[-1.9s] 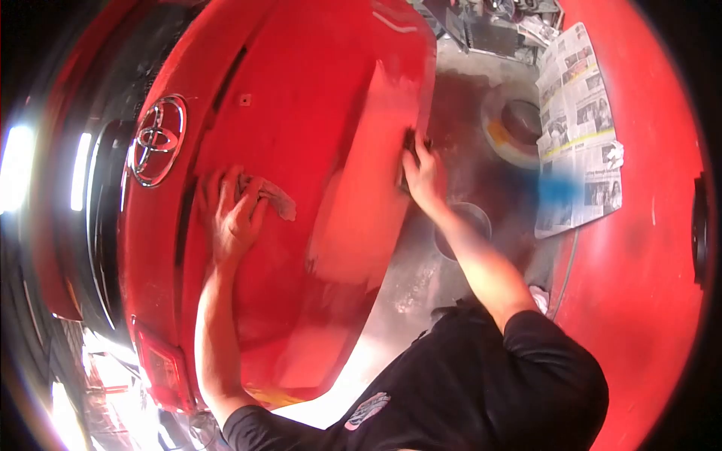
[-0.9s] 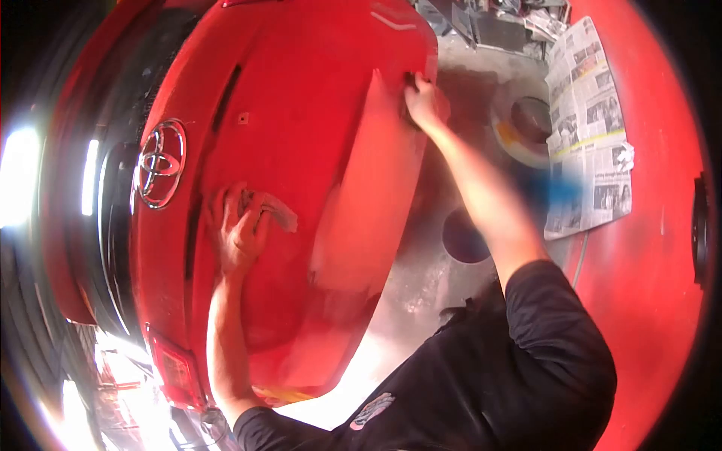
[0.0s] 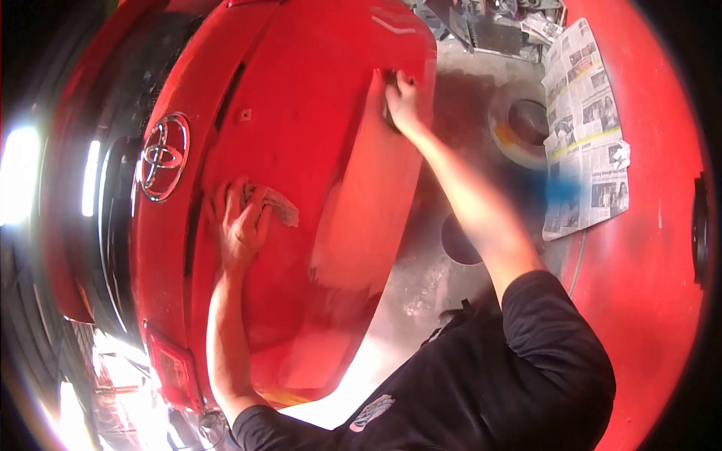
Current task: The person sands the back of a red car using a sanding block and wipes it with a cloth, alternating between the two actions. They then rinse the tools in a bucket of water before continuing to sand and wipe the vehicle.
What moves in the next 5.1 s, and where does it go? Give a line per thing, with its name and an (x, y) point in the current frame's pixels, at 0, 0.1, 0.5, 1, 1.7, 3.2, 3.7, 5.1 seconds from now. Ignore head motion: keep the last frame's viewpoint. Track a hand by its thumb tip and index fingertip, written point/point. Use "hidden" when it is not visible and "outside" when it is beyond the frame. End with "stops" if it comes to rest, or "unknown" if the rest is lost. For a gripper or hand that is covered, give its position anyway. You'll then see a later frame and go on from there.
sanding block: (390, 101) (394, 153) (392, 160) (394, 210) (382, 152) (364, 181) (378, 129) (533, 232)
blue cloth: (272, 203) (273, 203) (272, 204) (271, 207) (272, 207) (271, 207) (272, 207) (342, 187)
left hand: (264, 209)/(261, 190) (263, 207)/(260, 189) (265, 209)/(262, 190) (265, 208)/(260, 192) (266, 208)/(260, 193) (264, 206)/(260, 192) (266, 206)/(260, 190) (367, 199)/(369, 181)
right hand: (387, 99)/(394, 81) (393, 142)/(400, 118) (389, 152)/(400, 127) (393, 188)/(403, 165) (376, 151)/(387, 127) (359, 163)/(369, 139) (369, 122)/(376, 102) (531, 216)/(537, 204)

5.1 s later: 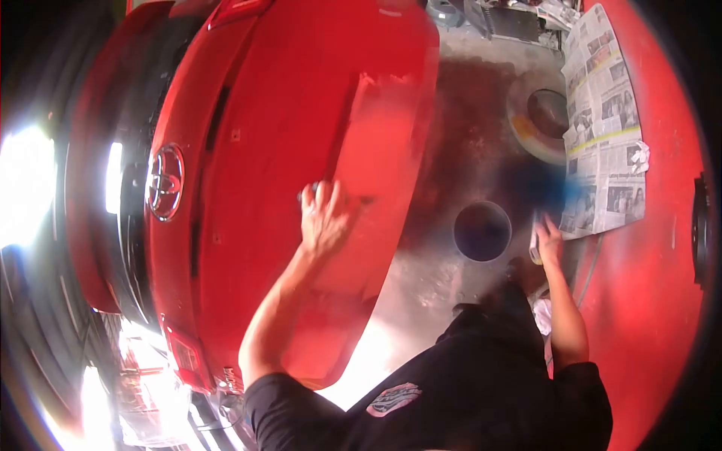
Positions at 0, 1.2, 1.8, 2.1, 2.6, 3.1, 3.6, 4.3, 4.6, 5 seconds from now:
sanding block: (537, 239) (474, 266) (410, 334) (410, 341) (422, 334) (437, 337) (430, 335) (420, 332) (403, 324) (498, 244)
blue cloth: (327, 201) (327, 241) (304, 371) (306, 393) (383, 400) (375, 383) (298, 439) (313, 415) (391, 377) (492, 274)
left hand: (352, 210)/(353, 194) (346, 274)/(345, 267) (323, 385)/(321, 377) (318, 395)/(312, 393) (383, 399)/(383, 398) (368, 380)/(375, 379) outside/(298, 439) (317, 419)/(310, 413) (396, 385)/(384, 366) (383, 253)/(376, 219)
right hand: (536, 222)/(544, 209) (466, 256)/(470, 235) (401, 334)/(409, 312) (399, 343)/(407, 322) (417, 339)/(418, 318) (431, 340)/(430, 319) (481, 331)/(486, 310) (428, 349)/(427, 329) (426, 336)/(406, 325) (521, 245)/(489, 243)

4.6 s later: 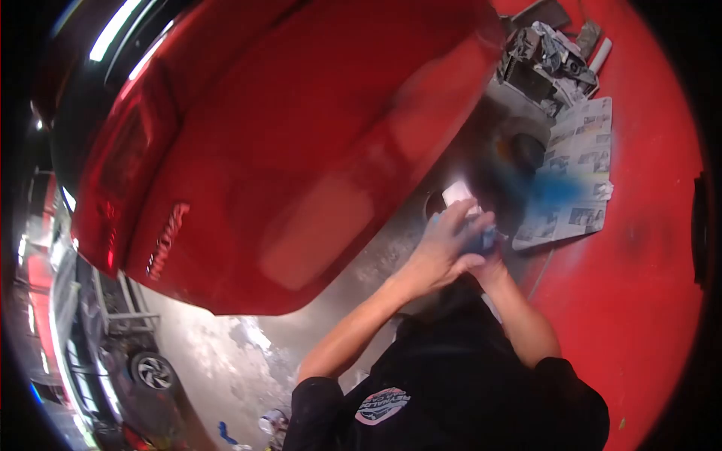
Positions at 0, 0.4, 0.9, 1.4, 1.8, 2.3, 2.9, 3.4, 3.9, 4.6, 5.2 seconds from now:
sanding block: (461, 201) (539, 162) (561, 185) (557, 182) (555, 201) (550, 207) (549, 188) (555, 184) (560, 179) (552, 198) (528, 196)
blue cloth: (478, 235) (534, 182) (558, 202) (553, 203) (547, 222) (540, 225) (542, 207) (549, 201) (554, 194) (544, 216) (521, 218)
left hand: (477, 252)/(479, 212) (450, 133)/(457, 103) (484, 68)/(489, 46) (475, 91)/(477, 62) (448, 129)/(452, 94) (400, 186)/(407, 145) (445, 132)/(453, 94) unknown
right hand: (488, 215)/(463, 205) (554, 167)/(532, 159) (572, 194)/(558, 185) (570, 190)/(555, 182) (568, 214)/(551, 199) (561, 215)/(545, 200) (559, 196)/(543, 185) (565, 195)/(553, 185) (570, 191)/(559, 181) (562, 208)/(549, 197) (541, 206)/(524, 198)

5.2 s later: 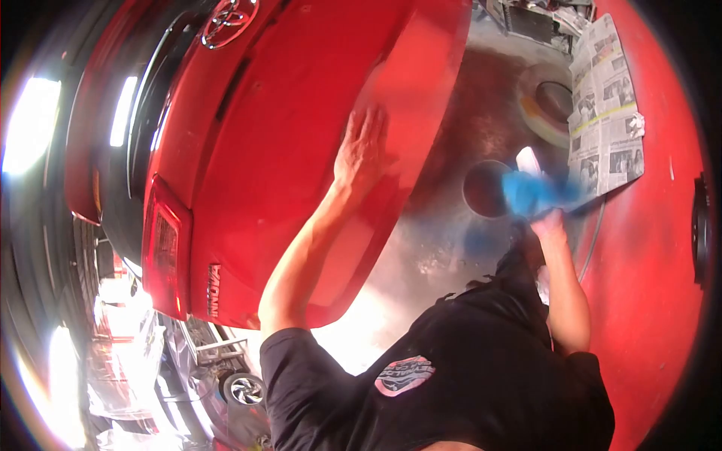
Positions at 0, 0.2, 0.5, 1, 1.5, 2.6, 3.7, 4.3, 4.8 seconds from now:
sanding block: (530, 168) (515, 165) (509, 157) (526, 139) (537, 120) (460, 48) (467, 48) (489, 81) (443, 67)
blue cloth: (528, 195) (516, 194) (511, 182) (526, 163) (539, 141) (355, 28) (410, 47) outside (341, 39)
left hand: (395, 153)/(385, 113) (383, 182)/(372, 143) (386, 182)/(374, 140) (413, 119)/(405, 79) (436, 69)/(427, 34) (356, 27)/(354, 16) (404, 76)/(423, 66) (403, 2)/outside (333, 45)/(341, 32)
right hand: (548, 175)/(527, 171) (533, 172)/(514, 168) (527, 160)/(508, 156) (541, 145)/(524, 141) (553, 127)/(537, 123) (455, 37)/(467, 30) (464, 37)/(472, 32) (487, 74)/(494, 62) (442, 54)/(450, 42)

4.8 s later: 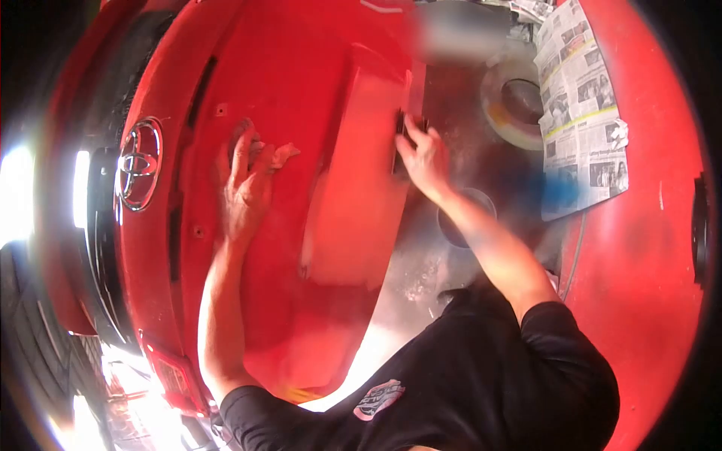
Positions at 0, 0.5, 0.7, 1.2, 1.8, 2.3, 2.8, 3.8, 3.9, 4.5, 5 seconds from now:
sanding block: (402, 144) (396, 94) (404, 130) (399, 103) (400, 120) (394, 156) (360, 98) (366, 149) (359, 137) (353, 125) (365, 147)
blue cloth: (271, 156) (257, 166) (237, 168) stops
left hand: (264, 167)/(268, 147) (246, 178)/(254, 155) (227, 181)/(233, 157) stops
right hand: (398, 129)/(406, 106) (394, 86)/(403, 69) (401, 109)/(407, 89) (397, 92)/(405, 75) (396, 110)/(404, 96) (388, 134)/(398, 110) (351, 81)/(361, 71) (356, 129)/(369, 104) (349, 117)/(361, 92) (346, 115)/(357, 88) (354, 126)/(363, 102)

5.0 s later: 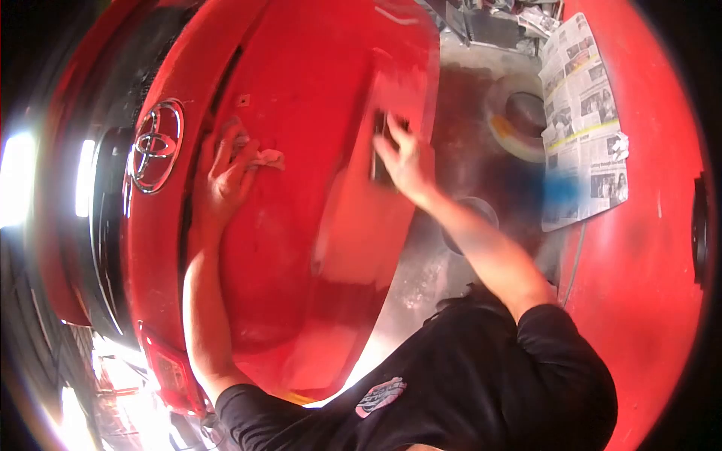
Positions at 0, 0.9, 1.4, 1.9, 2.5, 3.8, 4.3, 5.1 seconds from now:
sanding block: (382, 148) (377, 82) (390, 111) (393, 125) (378, 93) (408, 135) (410, 89) (400, 93)
right hand: (373, 127)/(383, 104) (371, 77)/(379, 69) (383, 98)/(394, 77) (384, 104)/(394, 82) (375, 85)/(386, 67) (403, 115)/(413, 94) (410, 80)/(417, 69) (398, 80)/(408, 66)

